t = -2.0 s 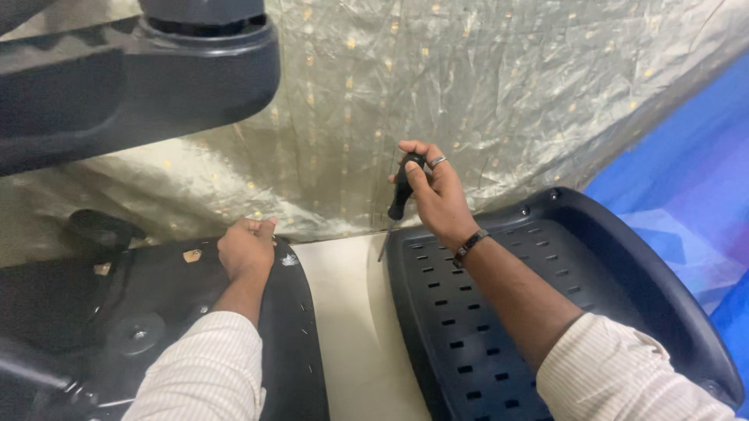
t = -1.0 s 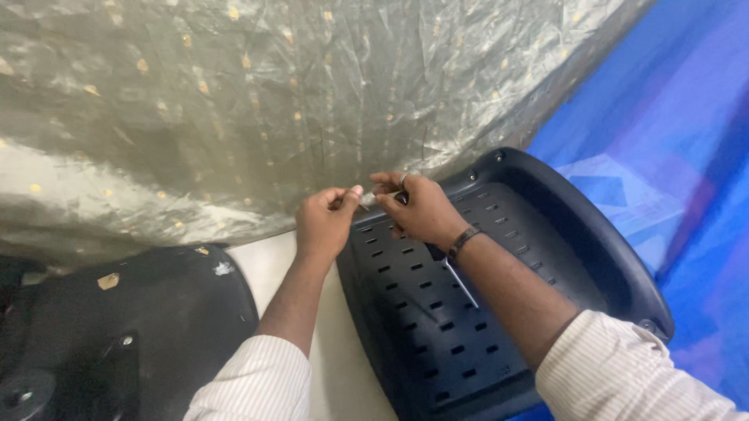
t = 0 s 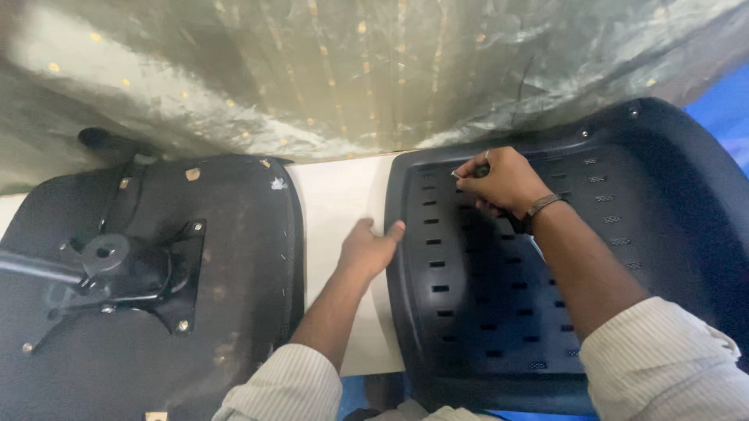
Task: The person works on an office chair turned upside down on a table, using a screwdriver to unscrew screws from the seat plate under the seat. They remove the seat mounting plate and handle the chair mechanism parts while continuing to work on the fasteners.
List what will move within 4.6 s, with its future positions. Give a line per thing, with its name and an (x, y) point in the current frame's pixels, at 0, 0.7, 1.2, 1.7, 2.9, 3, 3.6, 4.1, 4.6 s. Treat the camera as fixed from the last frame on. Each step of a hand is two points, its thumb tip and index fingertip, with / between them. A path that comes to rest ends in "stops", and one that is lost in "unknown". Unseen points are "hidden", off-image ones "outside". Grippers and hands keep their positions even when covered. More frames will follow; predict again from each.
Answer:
black-handled screwdriver: (520, 225) (469, 237) hidden hidden (267, 259) (207, 274) (150, 285) (144, 287) (179, 264)
small metal screw: (454, 174) (413, 202) hidden hidden (312, 306) hidden hidden hidden hidden
black perforated plastic chair shell: (568, 263) (567, 265) (541, 279) stops
left hand: (399, 222)/(369, 220) (420, 239)/(398, 237) (383, 260)/(362, 223) (322, 269)/(317, 249) (146, 300)/(157, 284) (166, 299)/(178, 282) (216, 289)/(218, 272) (216, 293)/(218, 278) (212, 300)/(217, 284)
right hand: (460, 185)/(461, 180) (418, 217)/(425, 208) (389, 243)/(391, 232) (378, 226)/(373, 223) (257, 221)/(276, 173) (196, 238)/(207, 188) (127, 260)/(115, 212) (128, 269)/(105, 227) (114, 253)/(116, 219)

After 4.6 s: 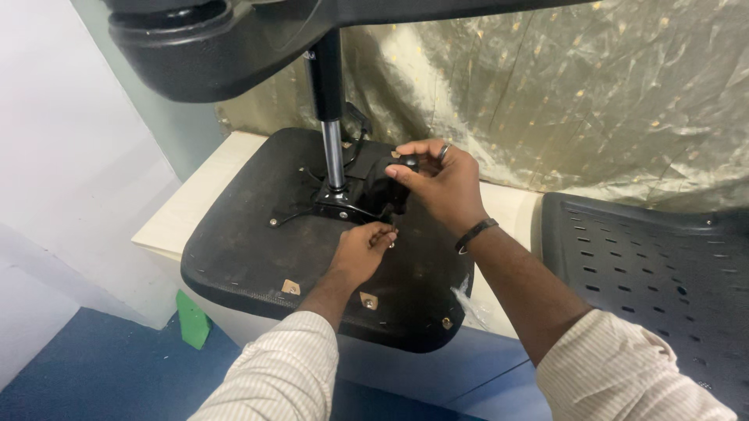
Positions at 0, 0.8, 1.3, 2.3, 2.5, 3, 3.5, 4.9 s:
black-handled screwdriver: (399, 199) (414, 194) (412, 195) (407, 199) (404, 197) (401, 194) (407, 194) (402, 187)
black star-shaped chair base: (316, 14) (316, 14) (316, 14) (316, 14) (316, 14) outside outside (322, 3)
left hand: (393, 237)/(393, 230) (425, 197)/(413, 180) (425, 196)/(410, 184) (381, 178)/(374, 171) (358, 137)/(322, 129) (358, 97)/(307, 74) (351, 101)/(319, 78) (419, 190)/(414, 172)
right hand: (393, 170)/(401, 152) (407, 170)/(408, 159) (409, 170)/(409, 156) (422, 163)/(414, 150) (417, 165)/(410, 152) (411, 162)/(403, 149) (421, 161)/(413, 149) (416, 158)/(416, 137)

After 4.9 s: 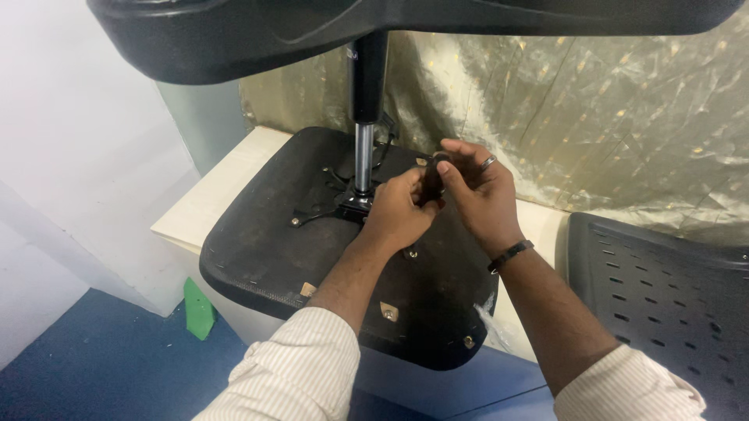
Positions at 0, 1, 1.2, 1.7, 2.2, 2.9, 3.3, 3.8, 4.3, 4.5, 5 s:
left hand: (443, 200)/(439, 182) (437, 214)/(419, 202) (439, 213)/(436, 196) (432, 211)/(428, 206) (440, 209)/(421, 199) (437, 211)/(434, 191) (437, 208)/(434, 188) (440, 208)/(436, 186) (445, 205)/(431, 194) (445, 210)/(433, 193) (445, 209)/(438, 185)
right hand: (443, 168)/(445, 146) (439, 180)/(437, 164) (441, 177)/(435, 162) (429, 185)/(430, 163) (431, 183)/(432, 164) (437, 182)/(437, 155) (444, 168)/(448, 140) (448, 165)/(442, 150) (449, 164)/(440, 151) (446, 166)/(441, 152) (444, 169)/(437, 153)

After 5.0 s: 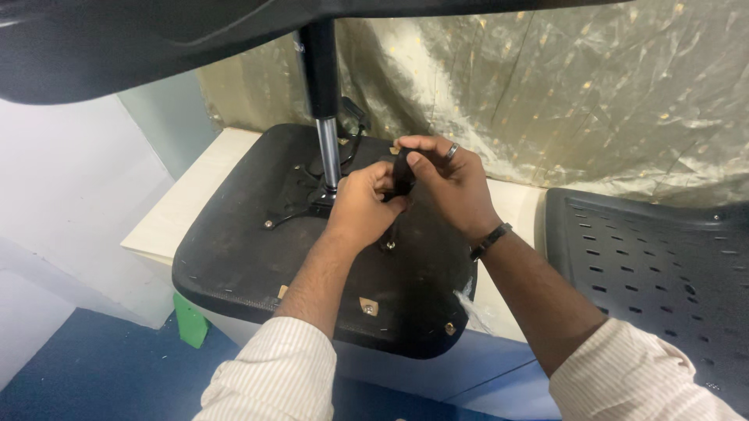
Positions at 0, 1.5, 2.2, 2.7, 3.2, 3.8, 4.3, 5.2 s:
left hand: (416, 199)/(407, 175) (413, 190)/(391, 175) (421, 189)/(399, 175) (419, 190)/(403, 174) (420, 188)/(404, 169) (417, 187)/(407, 170) (416, 187)/(399, 175) (420, 187)/(402, 171)

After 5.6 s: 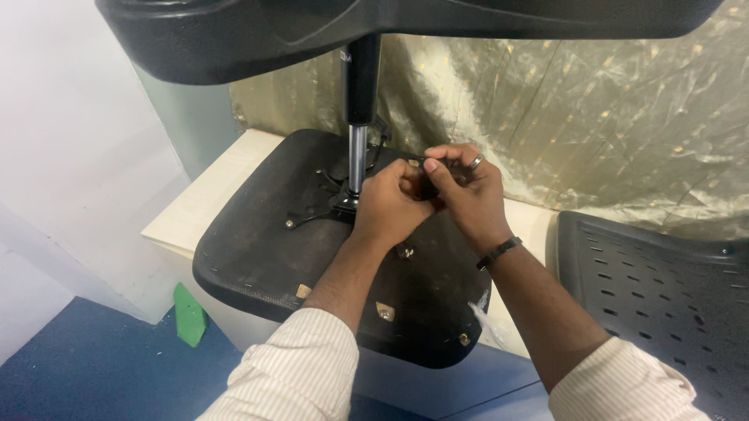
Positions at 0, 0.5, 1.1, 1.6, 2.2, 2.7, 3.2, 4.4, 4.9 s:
left hand: (441, 199)/(426, 184) (438, 201)/(415, 188) (436, 201)/(429, 178) (435, 201)/(428, 186) (434, 200)/(428, 189) (436, 200)/(427, 186) (439, 203)/(430, 188) (431, 211)/(428, 206) (430, 193)/(416, 188)
right hand: (433, 163)/(430, 155) (431, 167)/(424, 156) (433, 165)/(429, 149) (440, 160)/(433, 142) (438, 164)/(432, 148) (438, 168)/(436, 148) (438, 171)/(429, 149) (408, 184)/(433, 166) (423, 180)/(424, 151)

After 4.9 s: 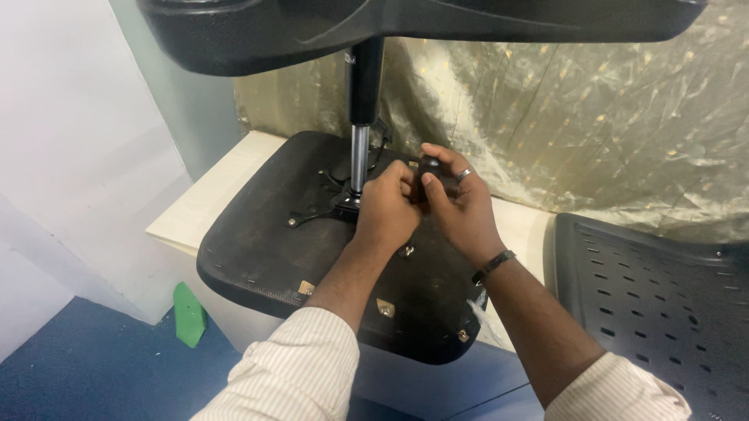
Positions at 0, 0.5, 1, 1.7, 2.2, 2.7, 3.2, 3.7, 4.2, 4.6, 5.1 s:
left hand: (432, 193)/(418, 187) (437, 194)/(424, 183) (430, 194)/(427, 170) (438, 202)/(427, 184) (437, 204)/(424, 193) (435, 205)/(421, 194) (431, 208)/(424, 196) (439, 213)/(430, 198) (434, 208)/(428, 194) (434, 203)/(422, 196) (434, 202)/(431, 176)
right hand: (425, 179)/(426, 151) (424, 176)/(425, 160) (438, 172)/(430, 147) (431, 173)/(427, 159) (433, 171)/(424, 156) (432, 172)/(425, 155) (436, 166)/(429, 149) (448, 165)/(448, 152) (446, 172)/(438, 154) (432, 174)/(431, 155) (443, 175)/(434, 151)

